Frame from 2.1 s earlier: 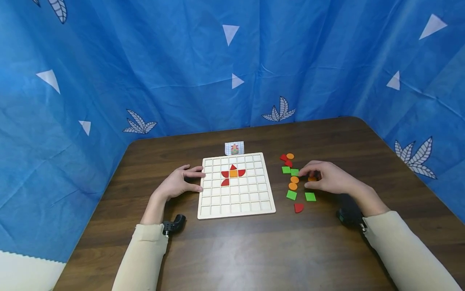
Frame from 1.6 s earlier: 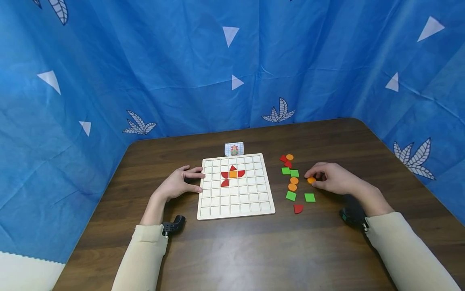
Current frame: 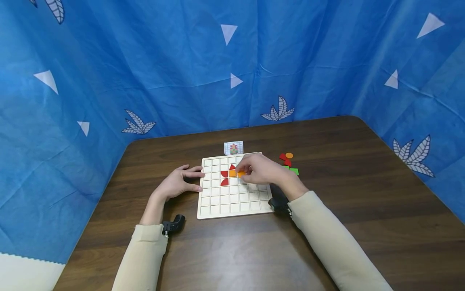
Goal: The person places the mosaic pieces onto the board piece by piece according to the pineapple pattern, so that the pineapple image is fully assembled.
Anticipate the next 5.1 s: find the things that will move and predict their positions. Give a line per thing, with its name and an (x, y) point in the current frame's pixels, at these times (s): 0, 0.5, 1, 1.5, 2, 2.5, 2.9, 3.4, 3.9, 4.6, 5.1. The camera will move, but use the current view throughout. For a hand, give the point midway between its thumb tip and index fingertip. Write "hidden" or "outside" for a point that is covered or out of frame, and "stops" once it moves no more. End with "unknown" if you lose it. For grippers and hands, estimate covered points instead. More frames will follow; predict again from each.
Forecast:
orange round mosaic piece: (241, 174) (232, 179) stops
red quarter-circle mosaic piece: (298, 207) (298, 207) (298, 207) (298, 207) (298, 207) (298, 207) (296, 207) (299, 209) (301, 209) (293, 204) (273, 183)
right hand: (239, 177) (228, 182) (230, 183) (242, 186) (267, 196) (292, 211) (295, 213) (290, 208) (301, 214) (292, 209) (272, 187)

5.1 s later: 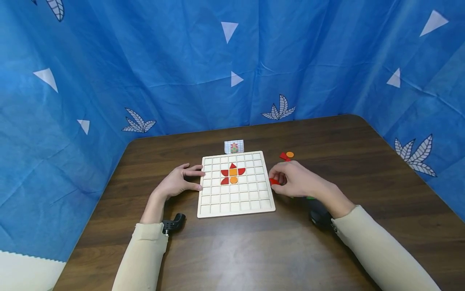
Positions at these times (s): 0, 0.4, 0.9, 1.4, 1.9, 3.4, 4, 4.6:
red quarter-circle mosaic piece: (274, 182) (256, 173) (241, 173) (241, 177) stops
orange round mosaic piece: (294, 178) (294, 178) (294, 178) (294, 178) (294, 178) hidden (299, 179) (305, 182)
right hand: (272, 186) (253, 177) (237, 178) (239, 182) (246, 184) (276, 181) (298, 182) (303, 185)

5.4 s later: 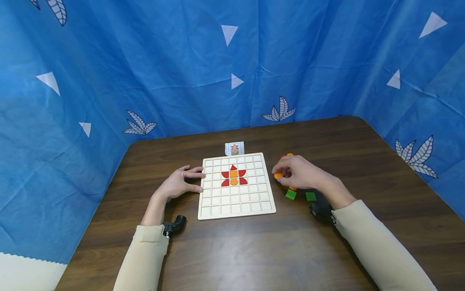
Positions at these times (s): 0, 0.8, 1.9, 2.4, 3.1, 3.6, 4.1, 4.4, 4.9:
orange round mosaic piece: (278, 175) (229, 185) (225, 191) stops
right hand: (276, 179) (225, 189) (226, 194) (253, 191) (289, 189) (294, 191) (294, 189) (294, 188) (286, 185)

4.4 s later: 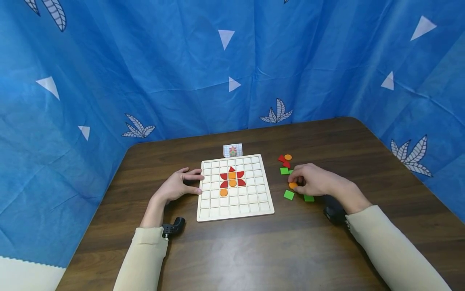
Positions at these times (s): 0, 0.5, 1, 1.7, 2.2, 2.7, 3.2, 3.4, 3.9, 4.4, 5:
orange round mosaic piece: (293, 185) (285, 182) (268, 183) (243, 188) stops
green square mosaic piece: (309, 198) (309, 198) (309, 198) (309, 198) (309, 198) hidden hidden hidden (308, 196) (301, 193) (266, 186)
right hand: (292, 189) (284, 185) (267, 186) (242, 192) (239, 193) (251, 196) (273, 198) (283, 198) (304, 200) (299, 197) (264, 189)

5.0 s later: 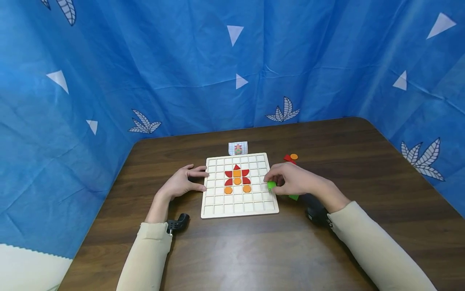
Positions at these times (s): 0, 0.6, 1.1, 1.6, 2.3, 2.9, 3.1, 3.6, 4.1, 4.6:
green square mosaic piece: (272, 185) (242, 186) (237, 189) stops
green square mosaic piece: (294, 196) (294, 196) (294, 196) hidden hidden hidden hidden (296, 197) (285, 193) (256, 189)
right hand: (269, 188) (238, 190) (233, 193) (236, 193) (239, 195) (265, 198) (277, 199) (294, 200) (284, 197) (255, 191)

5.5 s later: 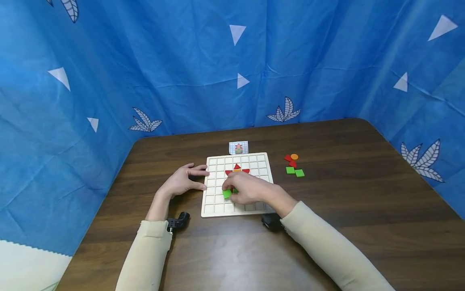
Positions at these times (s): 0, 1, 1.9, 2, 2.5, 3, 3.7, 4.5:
orange round mosaic piece: (294, 157) (294, 157) (294, 157) (294, 157) (294, 157) (295, 156) (295, 156) (260, 169)
right hand: (226, 197) (232, 202) (273, 178) (277, 172) (292, 154) (293, 156) (292, 155) (257, 172)

